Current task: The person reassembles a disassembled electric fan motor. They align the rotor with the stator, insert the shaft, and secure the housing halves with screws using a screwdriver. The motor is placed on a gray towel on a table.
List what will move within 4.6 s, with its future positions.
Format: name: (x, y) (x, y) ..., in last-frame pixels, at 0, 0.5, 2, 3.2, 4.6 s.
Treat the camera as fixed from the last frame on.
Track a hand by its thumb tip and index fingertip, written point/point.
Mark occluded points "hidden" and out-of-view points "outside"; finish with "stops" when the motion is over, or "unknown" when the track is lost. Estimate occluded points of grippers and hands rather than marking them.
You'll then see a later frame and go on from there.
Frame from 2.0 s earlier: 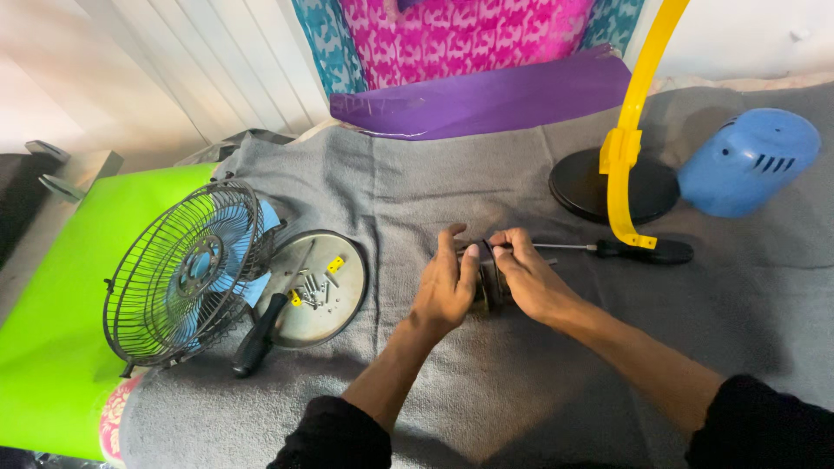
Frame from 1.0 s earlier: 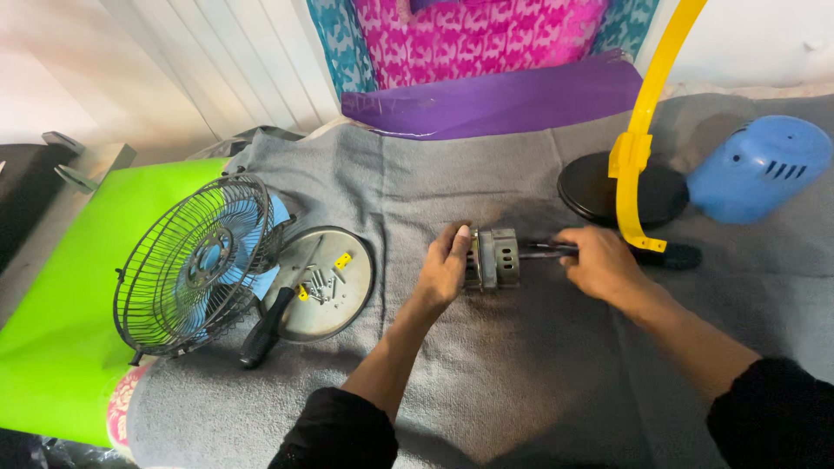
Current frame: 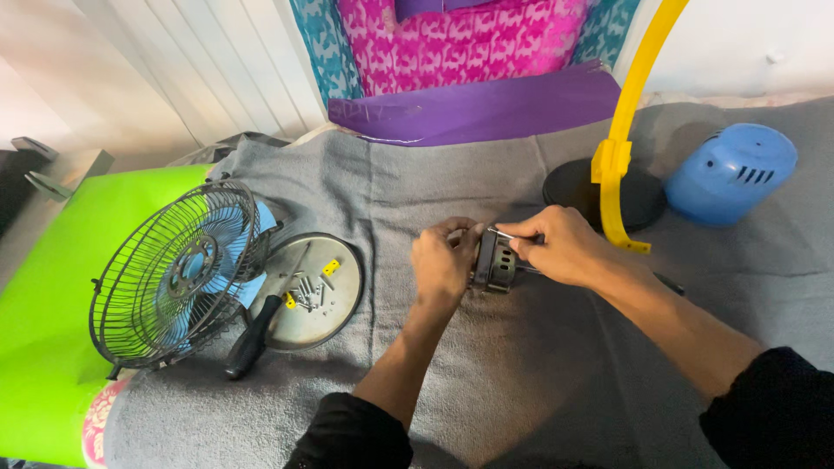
metal fan motor: (493, 261) (490, 257) (478, 276) (477, 272) (481, 286)
long black-handled screwdriver: (586, 259) (606, 264) (606, 265) (600, 261) (598, 281)
left hand: (479, 226)/(476, 227) (480, 223)/(479, 220) (469, 246)/(472, 241) (465, 243)/(468, 238) (481, 245)/(483, 237)
right hand: (516, 246)/(497, 226) (530, 243)/(515, 230) (513, 262)/(502, 255) (514, 254)/(509, 244) (513, 281)/(509, 274)

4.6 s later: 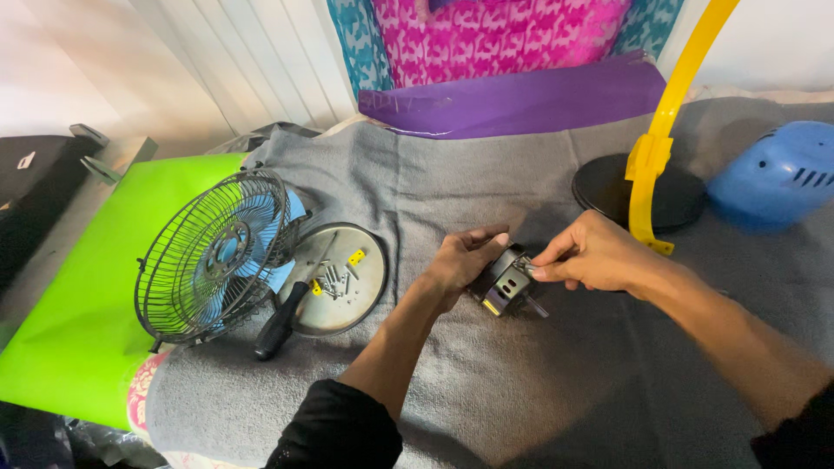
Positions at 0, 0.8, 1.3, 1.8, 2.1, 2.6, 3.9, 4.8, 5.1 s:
long black-handled screwdriver: (625, 279) (644, 272) (644, 277) (646, 274) (620, 281) (628, 265) (629, 261) (615, 275) (632, 264)
right hand: (535, 276)/(532, 268) (547, 262)/(547, 248) (549, 262)/(546, 250) (541, 254)/(542, 253) (539, 253)/(539, 261) (537, 252)/(535, 239) (539, 251)/(534, 237) (540, 250)/(540, 254) (543, 253)/(538, 237)

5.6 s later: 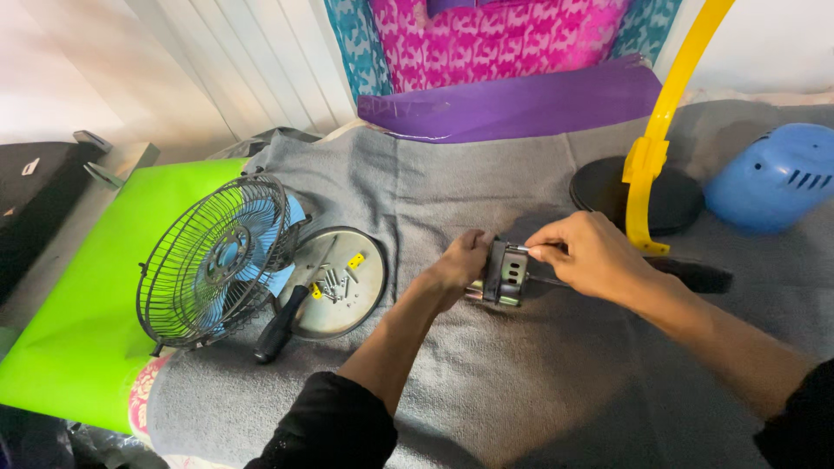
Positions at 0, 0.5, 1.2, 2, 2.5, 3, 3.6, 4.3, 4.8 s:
metal fan motor: (499, 272) (498, 278) (499, 286) (483, 277) (485, 281) (478, 275) (480, 276) (500, 278) (500, 278)
long black-handled screwdriver: (623, 264) (594, 275) (610, 285) (602, 305) (599, 313) hidden hidden (629, 337) (629, 337)
left hand: (488, 233)/(495, 242) (484, 241)/(486, 235) (495, 265)/(492, 245) (473, 304)/(469, 261) (479, 263)/(459, 251) (477, 311)/(468, 241) (485, 318)/(461, 244) (351, 281)/(343, 275) (351, 281)/(347, 277)
right hand: (536, 254)/(530, 244) (529, 255)/(531, 261) (547, 242)/(548, 246) (556, 266)/(553, 262) (545, 254)/(553, 249) (505, 301)/(511, 264) (512, 315)/(517, 274) (540, 252)/(529, 237) (533, 255)/(524, 241)

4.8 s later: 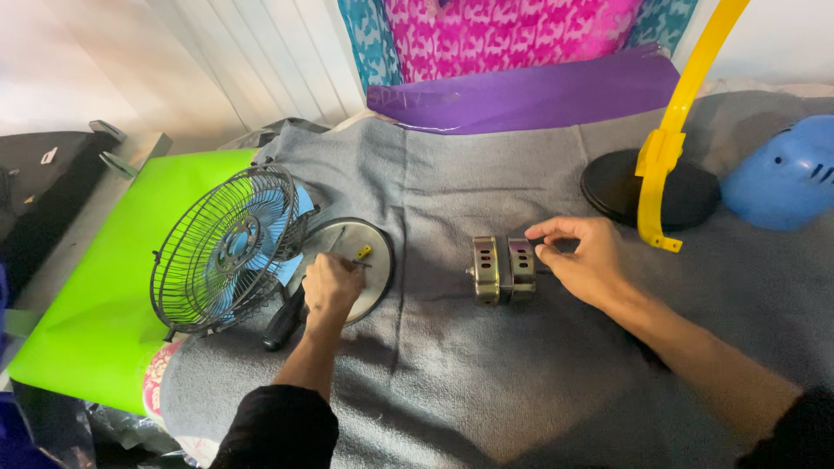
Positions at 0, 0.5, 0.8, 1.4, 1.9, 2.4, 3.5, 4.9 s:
long silver bolt: hidden hidden hidden hidden hidden (504, 250) (528, 277) (520, 282)
left hand: (357, 272)/(352, 268) (360, 270)/(353, 270) (361, 276)/(351, 264) (361, 288)/(361, 285) (457, 218)/(462, 237) (502, 230)/(516, 249) (431, 277)/(445, 270) (491, 288)/(478, 278)
right hand: (538, 248)/(528, 234) (543, 241)/(532, 229) (547, 239)/(536, 226) (548, 234)/(537, 224) (523, 234)/(515, 219) (515, 236)/(503, 227) (545, 273)/(541, 276) (535, 279)/(536, 271)

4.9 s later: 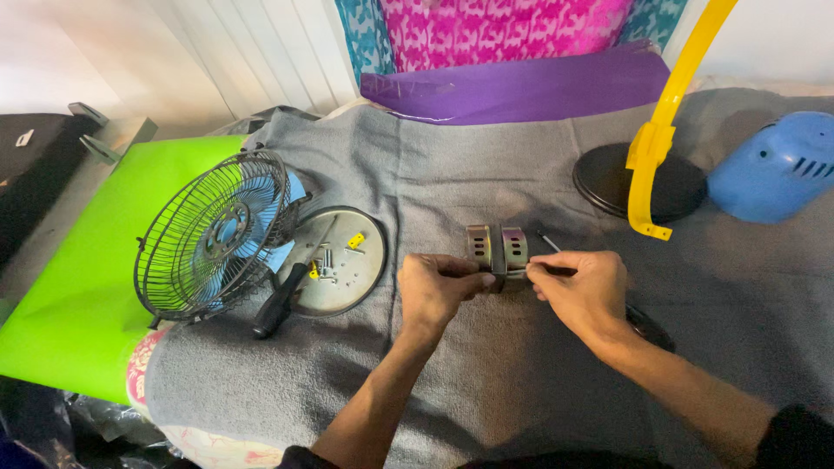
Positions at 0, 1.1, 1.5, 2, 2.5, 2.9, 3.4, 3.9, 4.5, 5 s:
left hand: (488, 278)/(475, 268) (485, 284)/(478, 266) (449, 298)/(447, 289) (493, 343)/(464, 312) (479, 326)/(476, 315) (480, 279)/(477, 278) stops
right hand: (532, 269)/(532, 261) (520, 273)/(519, 261) (518, 279)/(521, 270) (517, 287)/(519, 279) (517, 278)/(521, 275) stops

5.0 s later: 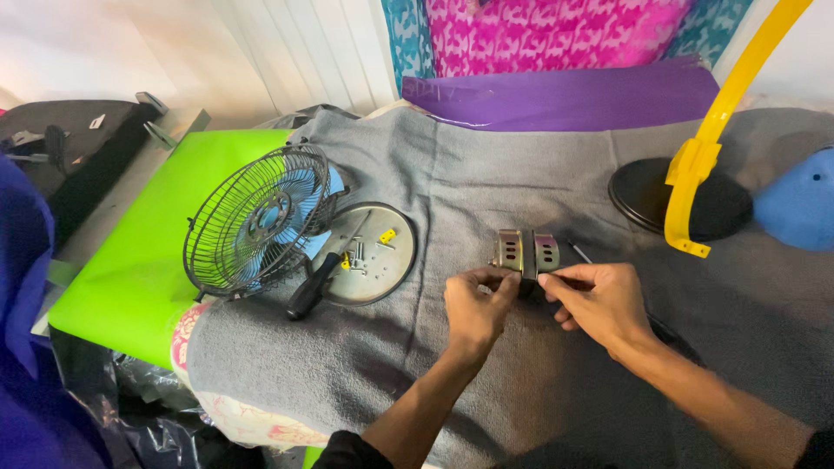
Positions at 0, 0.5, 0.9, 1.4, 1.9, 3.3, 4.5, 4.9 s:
left hand: (513, 277)/(512, 279) (514, 278)/(513, 280) (516, 275)/(510, 272) (514, 284)/(511, 281) (514, 279)/(511, 278) (513, 276)/(510, 282) (515, 272)/(497, 268) (519, 280)/(502, 253)

